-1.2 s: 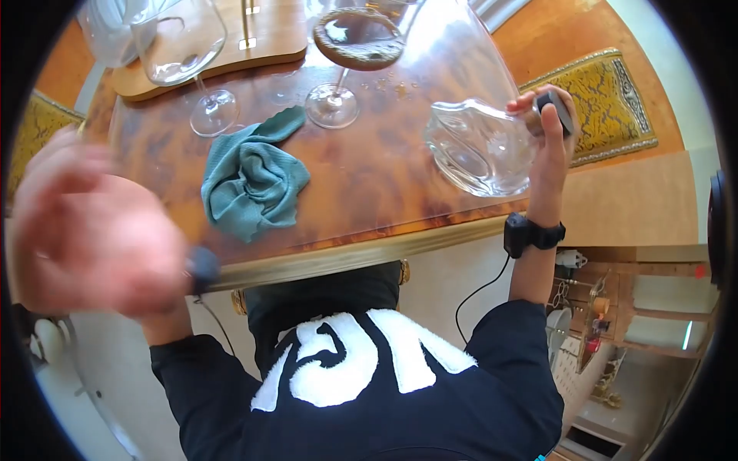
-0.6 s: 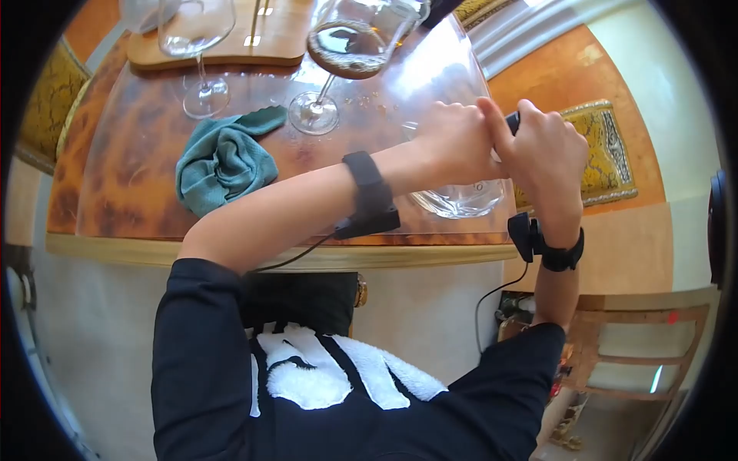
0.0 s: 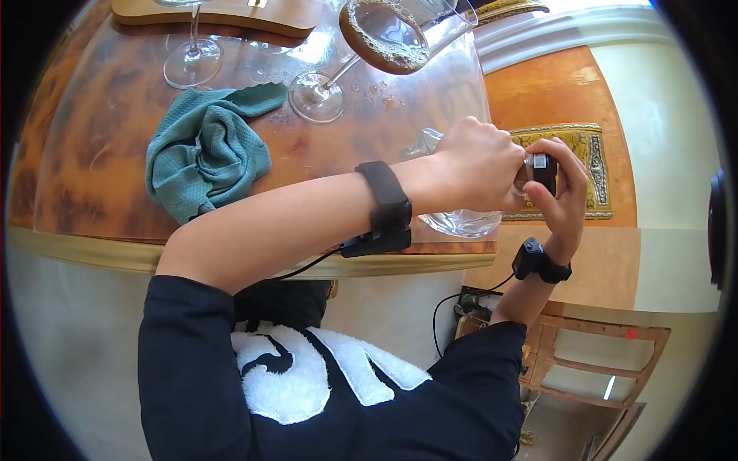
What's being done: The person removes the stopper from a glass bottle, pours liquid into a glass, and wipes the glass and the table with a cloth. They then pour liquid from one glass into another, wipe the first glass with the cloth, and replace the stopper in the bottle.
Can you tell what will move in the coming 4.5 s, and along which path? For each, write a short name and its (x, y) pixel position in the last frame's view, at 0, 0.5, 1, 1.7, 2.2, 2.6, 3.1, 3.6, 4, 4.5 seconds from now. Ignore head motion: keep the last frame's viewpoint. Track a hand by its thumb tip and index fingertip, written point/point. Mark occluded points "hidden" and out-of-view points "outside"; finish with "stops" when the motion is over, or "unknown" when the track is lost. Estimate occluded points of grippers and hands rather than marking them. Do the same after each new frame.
black-capped bottle stopper: (541, 173) (538, 179) (540, 179) (538, 170) (541, 169) (542, 173) (544, 172) (616, 155) (550, 137) (475, 126)
left hand: (515, 196)/(498, 177) (516, 200)/(496, 176) (513, 200)/(493, 172) (512, 193)/(490, 173) (511, 195)/(486, 172) (514, 196)/(488, 171) (515, 194)/(486, 172) (507, 192)/(486, 171) (517, 198)/(497, 164) (521, 209)/(504, 164)
right hand: (523, 178)/(537, 147) (530, 203)/(532, 154) (535, 206)/(532, 162) (513, 173)/(527, 148) (532, 145)/(533, 155) (535, 150)/(538, 151) (535, 154)/(542, 149) (633, 144)/(618, 136) (475, 106)/(477, 90) (494, 164)/(511, 131)

